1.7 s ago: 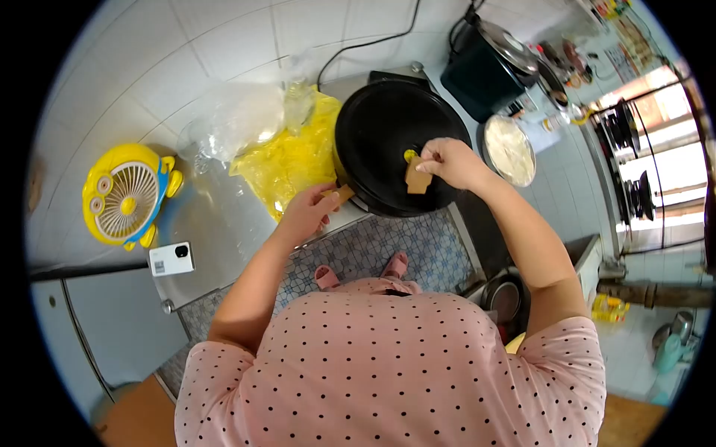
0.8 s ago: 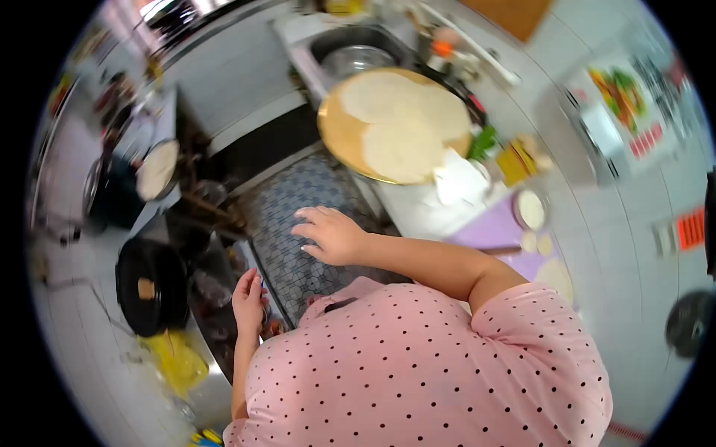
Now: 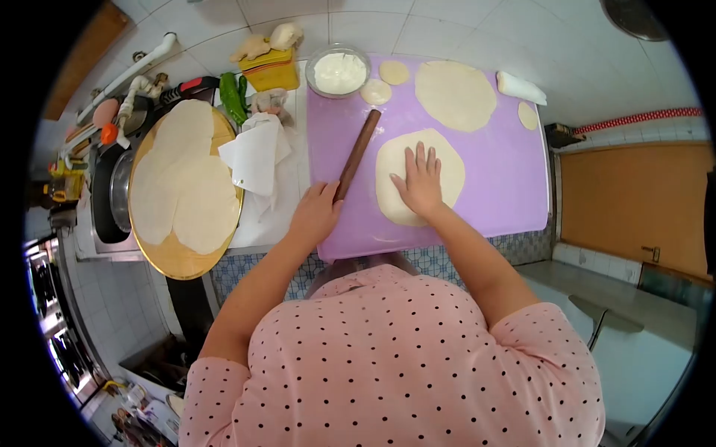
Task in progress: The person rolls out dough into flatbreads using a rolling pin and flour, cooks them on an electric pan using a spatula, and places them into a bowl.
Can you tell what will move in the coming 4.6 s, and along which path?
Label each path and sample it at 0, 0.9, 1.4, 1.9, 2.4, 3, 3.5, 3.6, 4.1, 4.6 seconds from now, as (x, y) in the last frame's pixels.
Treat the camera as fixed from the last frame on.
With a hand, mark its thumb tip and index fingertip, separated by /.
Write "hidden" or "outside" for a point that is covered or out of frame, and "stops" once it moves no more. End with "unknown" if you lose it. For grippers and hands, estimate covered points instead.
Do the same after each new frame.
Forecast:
wooden rolling pin: (356, 159) (425, 182) (442, 184) (435, 182) (426, 217) (426, 213) (429, 191) (425, 181) (425, 153) (425, 149)
round dough sheet: (420, 177) (438, 180) (450, 183) (449, 176) (445, 197) (444, 194) (442, 178) (437, 174) (434, 151) (432, 137)
left hand: (339, 204)/(334, 181) (409, 215)/(402, 195) (427, 214)/(421, 194) (421, 210)/(421, 186) (411, 232)/(418, 216) (433, 237)/(433, 209) (433, 223)/(424, 189) (428, 200)/(419, 166) (409, 151)/(403, 120) (386, 158)/(390, 137)
right hand: (392, 177)/(406, 148) (459, 167)/(461, 161) (456, 186)/(462, 172) (447, 167)/(443, 161) (453, 220)/(440, 206) (448, 211)/(440, 200) (438, 224)/(442, 186) (432, 199)/(440, 163) (440, 151)/(449, 122) (455, 159)/(458, 134)

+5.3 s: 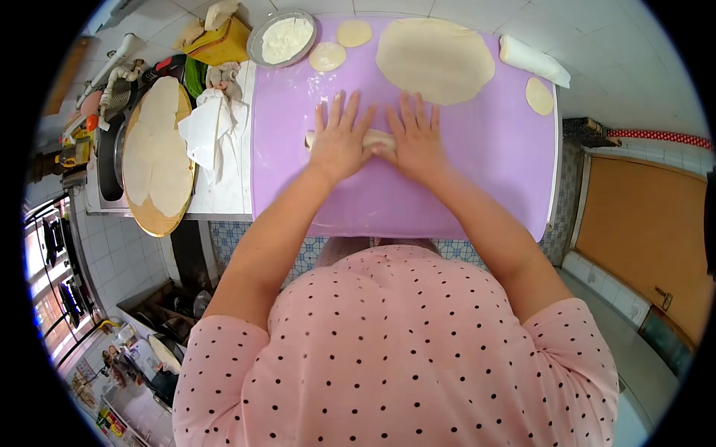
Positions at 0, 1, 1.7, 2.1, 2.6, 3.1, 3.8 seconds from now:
wooden rolling pin: (370, 141) (355, 179) (275, 154) (256, 149) (261, 150) (261, 147) (254, 147)
left hand: (371, 161)/(373, 116) (343, 185)/(358, 151) (272, 194)/(267, 190) (272, 179)/(267, 177) (271, 183)/(264, 180) (276, 182)/(269, 178) (274, 181)/(268, 174)
right hand: (377, 162)/(389, 118) (420, 173)/(424, 150) (366, 207)/(371, 165) (287, 65)/(281, 45) (278, 48)/(276, 44) (360, 93)/(356, 89) (377, 145)/(374, 106)

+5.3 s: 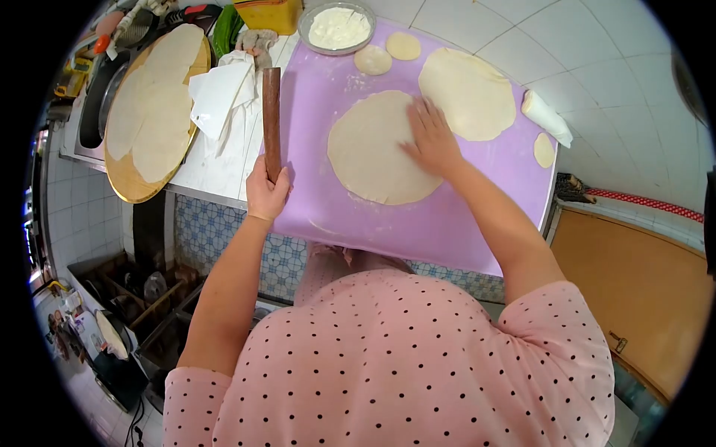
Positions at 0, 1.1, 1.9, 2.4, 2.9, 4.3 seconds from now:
wooden rolling pin: (272, 127) (410, 176) (388, 193) (372, 228) (368, 225) (395, 133)
round dough sheet: (386, 148) (395, 149) (387, 162) (379, 191) (379, 190) (398, 122)
left hand: (285, 170)/(279, 160) (381, 190)/(392, 167) (350, 201)/(366, 181) (356, 235)/(371, 220) (368, 241)/(378, 221) (341, 129)/(353, 104)
right hand: (403, 145)/(412, 106) (422, 192)/(419, 193) (415, 207)/(416, 176) (395, 240)/(388, 222) (387, 238)/(385, 221) (431, 154)/(446, 129)

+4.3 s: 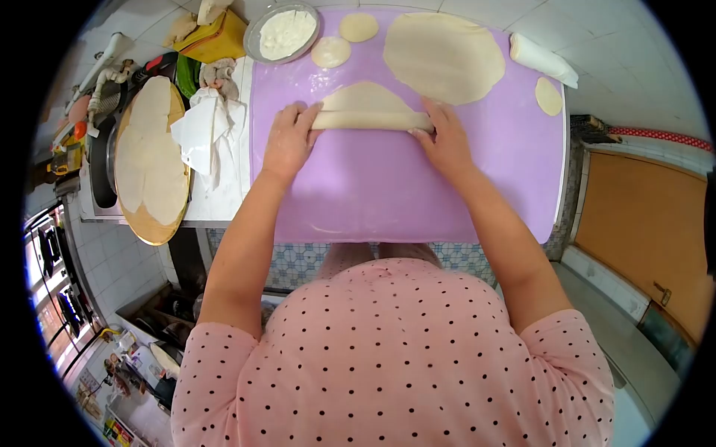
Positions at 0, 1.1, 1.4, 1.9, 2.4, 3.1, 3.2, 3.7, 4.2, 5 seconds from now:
wooden rolling pin: (370, 121) (357, 159) (370, 101) (357, 185) (325, 201) (253, 157) (252, 156) (261, 155) stops
round dough sheet: (369, 108) (358, 151) (371, 95) (359, 135) (351, 141) (355, 141) (352, 142) (346, 143) (342, 146) (351, 142)
left hand: (316, 131)/(320, 104) (358, 188)/(345, 142) (354, 130)/(350, 86) (330, 192)/(340, 156) (293, 217)/(292, 201) (275, 190)/(271, 186) (275, 192)/(270, 185) (277, 193)/(268, 182) (275, 195)/(266, 189) (274, 194)/(266, 190)
right hand: (415, 132)/(425, 102) (380, 176)/(398, 132) (408, 136)/(424, 99) (419, 158)/(423, 133) (393, 150)/(392, 111) (312, 138)/(313, 93) (298, 169)/(287, 125) (313, 196)/(289, 159) (337, 187)/(313, 149) (356, 120)/(354, 81)

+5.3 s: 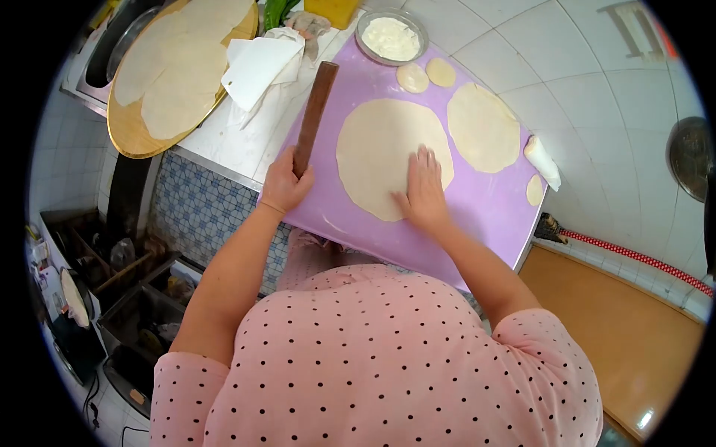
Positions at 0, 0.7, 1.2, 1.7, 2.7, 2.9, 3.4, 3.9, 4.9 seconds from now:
right hand: (393, 194)/(414, 158) (399, 192)/(426, 160) (387, 44)/(388, 26) (390, 28)/(388, 30) (355, 170)/(364, 129) (394, 198)/(404, 160) (403, 179)/(416, 142) (400, 141)/(417, 107) (409, 156)/(430, 124)

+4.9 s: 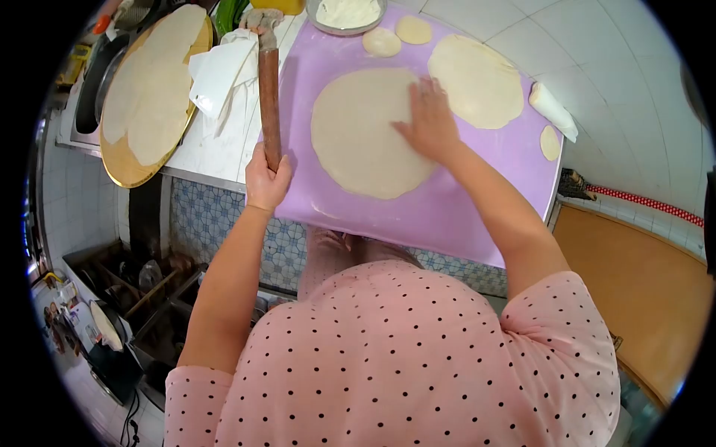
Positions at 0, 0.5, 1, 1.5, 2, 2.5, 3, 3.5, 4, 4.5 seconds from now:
wooden rolling pin: (270, 114) (268, 114) (272, 113) (337, 134) (418, 156) (404, 145) (383, 184) (370, 186) (382, 205) (382, 213)
round dough sheet: (375, 132) (374, 132) (382, 132) (384, 133) (382, 132) (376, 123) (375, 149) (376, 155) (377, 164) (377, 170)
left hand: (283, 156)/(275, 149) (284, 157)/(275, 148) (287, 155)/(277, 145) (323, 174)/(314, 148) (398, 183)/(402, 154) (390, 188)/(387, 145) (355, 205)/(362, 176) (335, 190)/(334, 169) (358, 222)/(369, 198) (369, 227)/(377, 207)
right hand: (396, 126)/(411, 87) (404, 138)/(409, 99) (368, 162)/(388, 120) (430, 162)/(439, 144) (432, 161)/(432, 159) (420, 125)/(420, 114) (424, 189)/(414, 161) (406, 190)/(403, 168) (409, 214)/(405, 196) (405, 223)/(398, 203)

